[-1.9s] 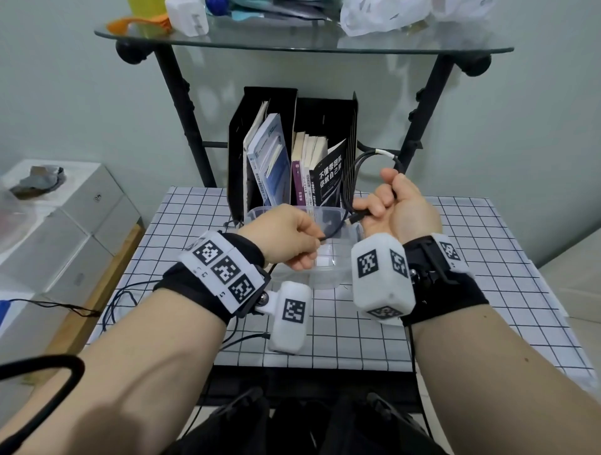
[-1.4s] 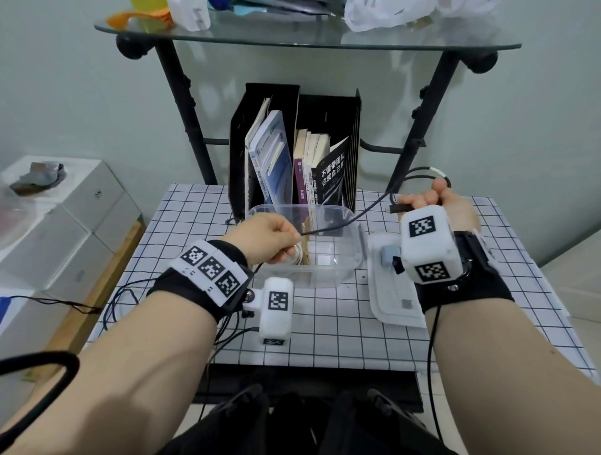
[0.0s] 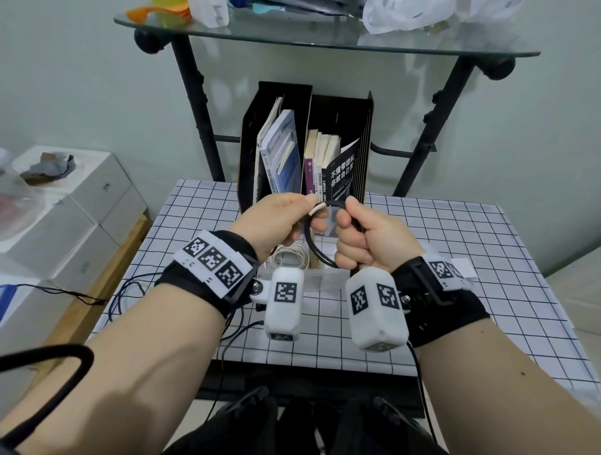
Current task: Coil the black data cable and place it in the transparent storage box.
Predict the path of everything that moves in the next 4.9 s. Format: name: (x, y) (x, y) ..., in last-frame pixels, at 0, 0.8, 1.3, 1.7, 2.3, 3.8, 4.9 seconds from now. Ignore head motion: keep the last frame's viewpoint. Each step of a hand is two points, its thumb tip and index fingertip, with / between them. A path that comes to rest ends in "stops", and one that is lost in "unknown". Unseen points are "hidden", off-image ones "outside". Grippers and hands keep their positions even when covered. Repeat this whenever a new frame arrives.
black data cable: (319, 230) (315, 229) (288, 229) (283, 217) (302, 223) (363, 203) (431, 184)
left hand: (316, 197)/(326, 214) (310, 205)/(321, 220) (275, 189)/(288, 231) (218, 201)/(221, 238) (266, 266)/(247, 282) (248, 264)/(247, 259) (219, 279)/(214, 277)
right hand: (347, 199)/(344, 223) (348, 198)/(343, 219) (316, 201)/(320, 224) (317, 191)/(319, 216) (335, 198)/(336, 223) (411, 182)/(405, 203) (508, 161)/(498, 188)

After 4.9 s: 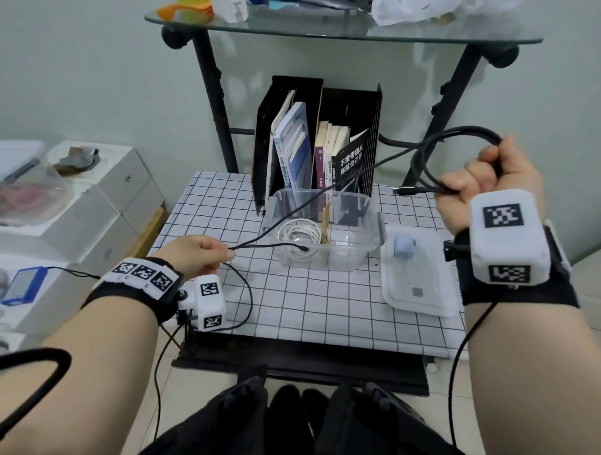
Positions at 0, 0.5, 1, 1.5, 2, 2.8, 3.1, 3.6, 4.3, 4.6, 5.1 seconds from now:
black data cable: (432, 159) (507, 191) (488, 199) (397, 193) (436, 175) (386, 212) (353, 221) (362, 197) (373, 191) (389, 187) (361, 206)
left hand: (236, 254)/(231, 253) (249, 232)/(247, 235) (223, 219)/(223, 225) (327, 187)/(337, 177) (367, 244)/(375, 243) (376, 199)/(378, 207) (363, 183)/(359, 188) (346, 171)/(349, 194) (337, 193)/(349, 213) (342, 225)/(352, 225) (346, 212)/(353, 206)

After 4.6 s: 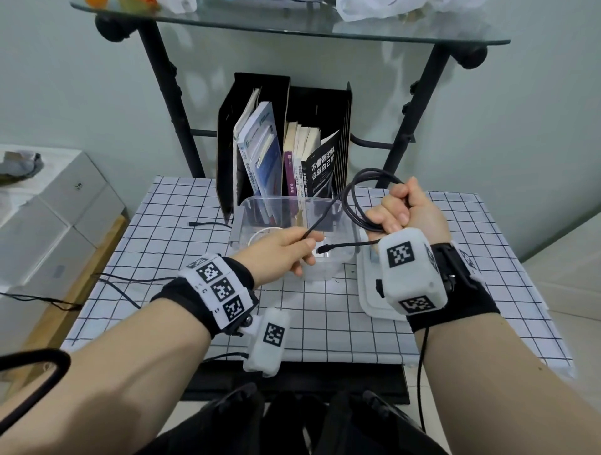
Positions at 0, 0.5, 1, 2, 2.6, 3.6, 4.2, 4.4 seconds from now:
black data cable: (362, 199) (333, 221) (341, 219) (335, 198) (352, 194) (319, 245) (322, 212) (332, 206)
left hand: (313, 240)/(325, 239) (317, 227)/(324, 221) (317, 216)/(321, 224) (313, 219)/(324, 232) (322, 259)/(330, 277) (308, 248)/(315, 242) (286, 212)/(294, 227) (283, 224)/(286, 237)
right hand: (406, 177)/(397, 194) (369, 188)/(368, 209) (376, 179)/(336, 205) (350, 190)/(336, 191) (381, 186)/(371, 186) (314, 216)/(326, 255) (359, 181)/(361, 209) (376, 178)/(373, 203)

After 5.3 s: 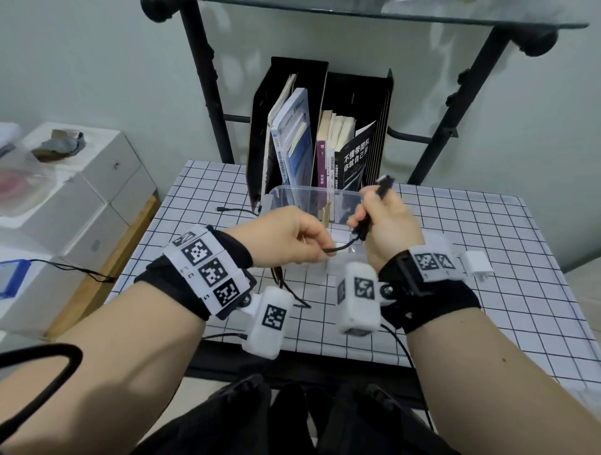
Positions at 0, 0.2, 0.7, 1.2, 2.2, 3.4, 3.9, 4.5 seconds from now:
black data cable: (366, 218) (341, 230) (337, 235) (324, 243) (302, 271) (343, 221) (348, 221) (363, 199)
left hand: (327, 259)/(334, 254) (331, 235)/(337, 235) (289, 224)/(299, 233) (295, 229)/(296, 240) (289, 212)/(298, 217) (319, 235)/(328, 213) (323, 220)/(322, 244) (320, 237)/(336, 252)
right hand: (371, 194)/(363, 196) (334, 215)/(330, 235) (345, 211)/(347, 231) (325, 228)/(328, 244) (298, 283)/(303, 292) (346, 207)/(343, 221) (370, 196)/(364, 208) (405, 179)/(412, 192)

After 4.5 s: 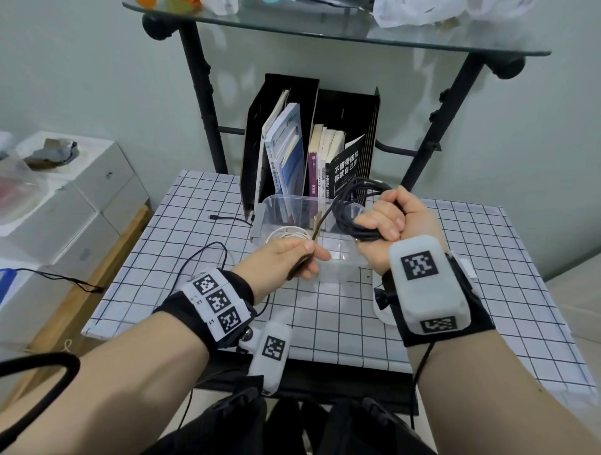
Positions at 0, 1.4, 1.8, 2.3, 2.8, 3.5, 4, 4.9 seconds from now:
black data cable: (352, 206) (325, 248) (318, 245) (314, 246) (312, 240) (301, 244) (373, 215) (342, 257)
left hand: (312, 243)/(327, 257) (306, 235)/(311, 224) (294, 197)/(310, 222) (300, 226)/(304, 216) (286, 207)/(290, 223) (269, 183)/(276, 199) (312, 267)/(324, 260) (334, 254)/(333, 260)
right hand: (390, 188)/(396, 200) (335, 226)/(336, 237) (324, 222)/(325, 236) (334, 209)/(329, 225) (342, 202)/(342, 221) (322, 210)/(327, 230) (403, 196)/(409, 212) (324, 232)/(328, 262)

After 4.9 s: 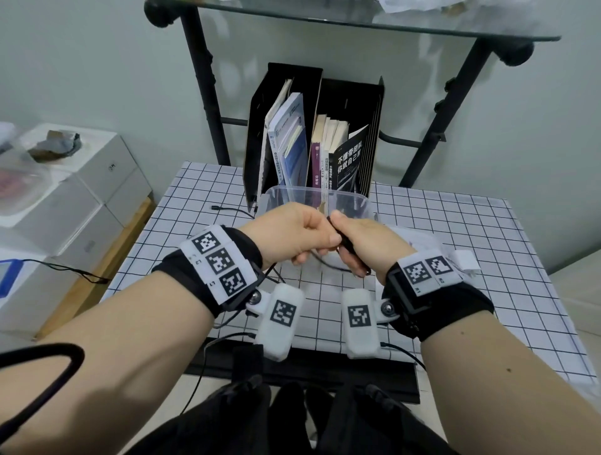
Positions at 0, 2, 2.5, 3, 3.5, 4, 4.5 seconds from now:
black data cable: (346, 246) (403, 223) (379, 226) (355, 237) (324, 250) (332, 243) (330, 240)
left hand: (338, 242)/(336, 248) (324, 268)/(335, 274) (328, 271)/(332, 278) (356, 232)/(346, 241) (348, 211)/(349, 197) (353, 187)/(352, 193) (348, 193)/(342, 198)

